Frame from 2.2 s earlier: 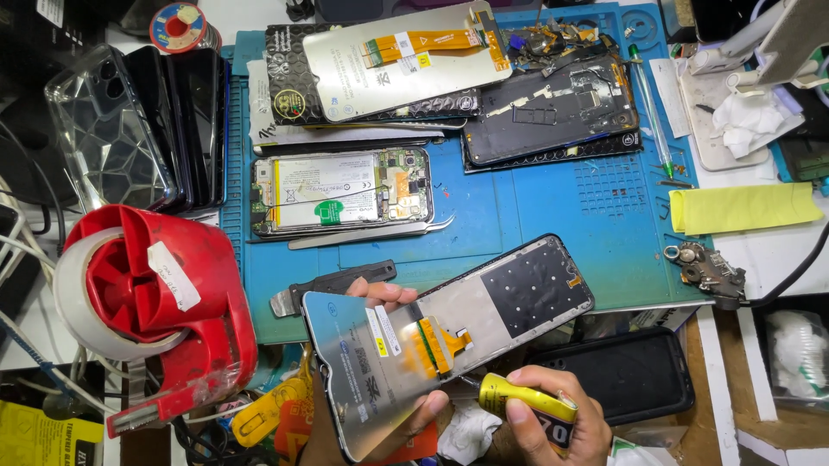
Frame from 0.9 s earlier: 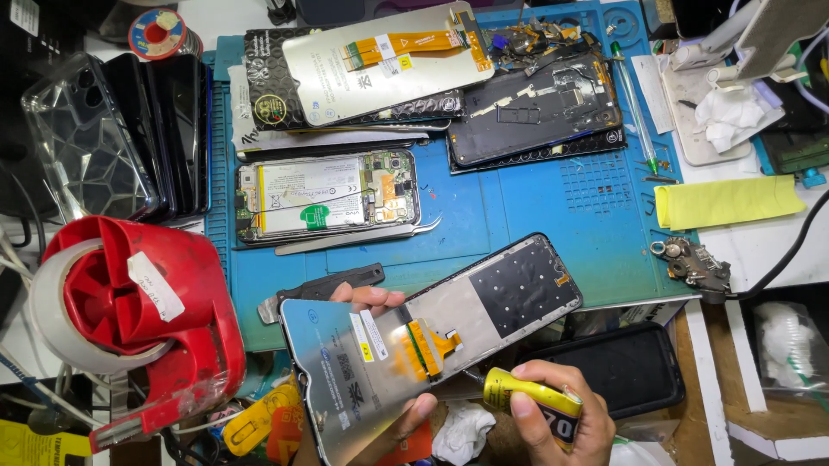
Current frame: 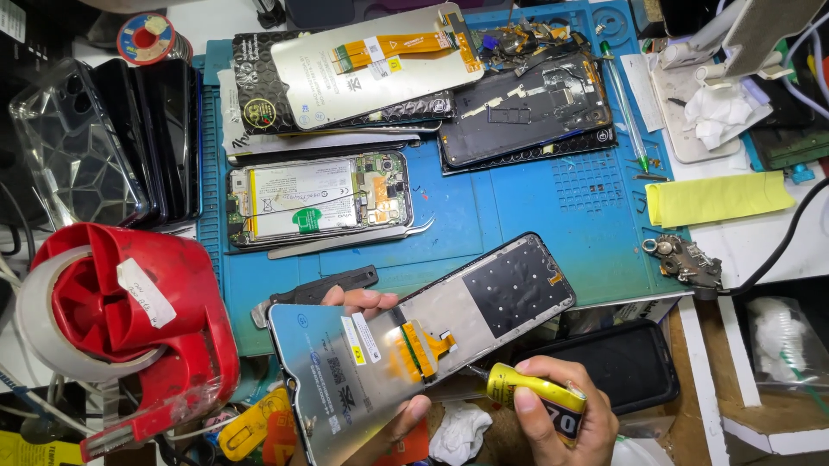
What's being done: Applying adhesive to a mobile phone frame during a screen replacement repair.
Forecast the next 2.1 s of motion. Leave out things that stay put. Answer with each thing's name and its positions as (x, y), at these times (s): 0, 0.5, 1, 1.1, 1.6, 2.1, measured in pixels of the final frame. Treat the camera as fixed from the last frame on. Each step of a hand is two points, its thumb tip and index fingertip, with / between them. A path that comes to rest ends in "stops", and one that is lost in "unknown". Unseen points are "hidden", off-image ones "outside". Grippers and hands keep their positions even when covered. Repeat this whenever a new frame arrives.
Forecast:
yellow adhesive tube: (536, 396) (541, 394) (546, 394) (547, 392) (552, 390) (556, 388)
left hand: (419, 395)/(350, 289) (425, 381)/(361, 306) (423, 403)/(338, 290) stops
right hand: (527, 383)/(523, 370) (531, 381)/(527, 368) (535, 378)/(532, 365) (537, 378)/(535, 364) (541, 377)/(539, 361) (547, 377)/(546, 362)

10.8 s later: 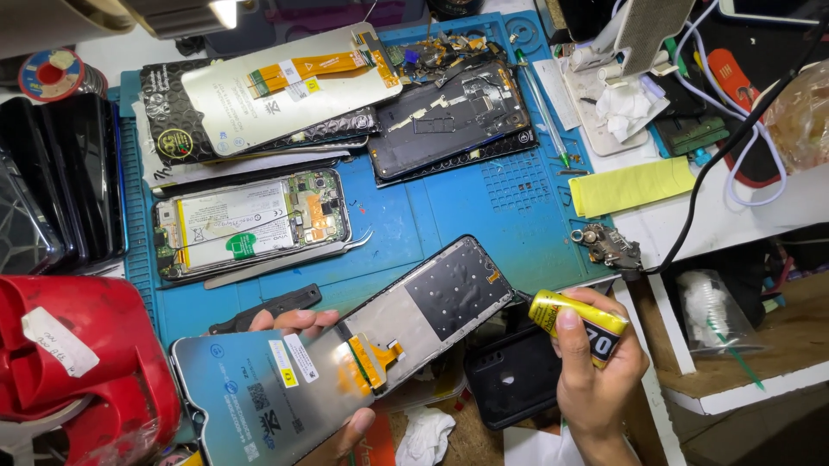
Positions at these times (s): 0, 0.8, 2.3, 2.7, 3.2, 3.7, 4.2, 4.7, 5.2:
phone frame with grey and black inner plate: (404, 324) (402, 327) (397, 340) (393, 344) (391, 343) (393, 340) (397, 336) stops
replacement phone screen with orange flex cable: (266, 399) (267, 403) (288, 380) (292, 371) (296, 376) (293, 387) (284, 397) stops
yellow adhesive tube: (576, 324) (575, 320) (726, 402) (736, 393) (590, 261) (579, 267) (573, 265) stops
left hand: (360, 401)/(268, 314) (363, 408)/(270, 318) (369, 409)/(290, 317) (371, 412)/(290, 311) (373, 415)/(302, 316) (371, 413)/(316, 325) (369, 414)/(284, 314) stops
right hand: (570, 313)/(569, 299) (566, 310)/(567, 297) (748, 395)/(713, 394) (744, 399)/(704, 385) (582, 260)/(565, 244) (568, 261)/(557, 255) stops

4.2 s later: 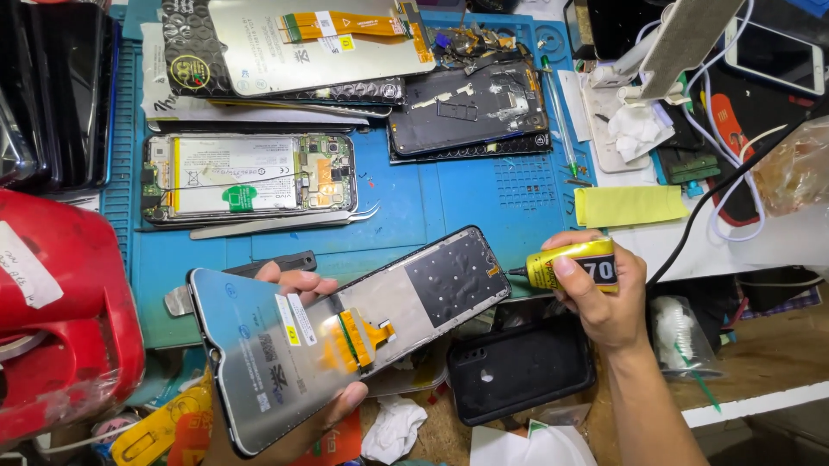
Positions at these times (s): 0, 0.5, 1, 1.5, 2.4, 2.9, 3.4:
phone frame with grey and black inner plate: (395, 308) (395, 308) (396, 308) (396, 308) (400, 307) (372, 316) (355, 321)
replacement phone screen with orange flex cable: (268, 355) (265, 358) (264, 357) (264, 357) (256, 360) (241, 349) (232, 342)

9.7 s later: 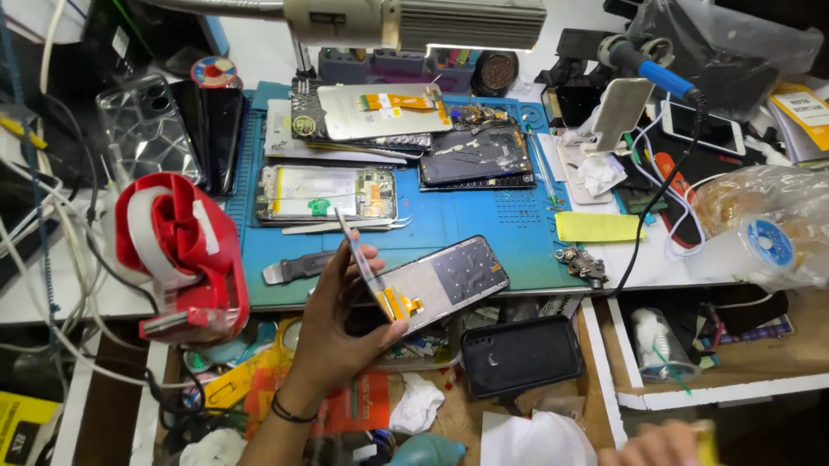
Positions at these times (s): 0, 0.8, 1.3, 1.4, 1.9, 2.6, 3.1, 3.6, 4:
phone frame with grey and black inner plate: (426, 287) (422, 294) (422, 292) (422, 292) (425, 291) (425, 290) (430, 286) (439, 285) (456, 283)
replacement phone screen with orange flex cable: (364, 268) (360, 280) (361, 279) (361, 276) (363, 276) (364, 271) (370, 275) (374, 262) (469, 240)
yellow adhesive tube: (706, 444) (465, 412) (417, 417) (415, 411) (396, 424) (401, 435) stops
left hand: (403, 324)/(356, 237) (398, 328)/(347, 239) (398, 328)/(346, 237) (398, 328)/(347, 237) (399, 327)/(349, 236) (401, 323)/(350, 235) (409, 327)/(356, 238) (422, 321)/(377, 237) (467, 305)/(429, 190)
right hand: (748, 451)/outside (461, 429)/(451, 403) (413, 430)/(397, 416) (414, 427)/(400, 417) (402, 430)/(394, 421) (415, 429)/(384, 434) (441, 424)/(398, 416) (465, 416)/(429, 414) (475, 409)/(449, 413)

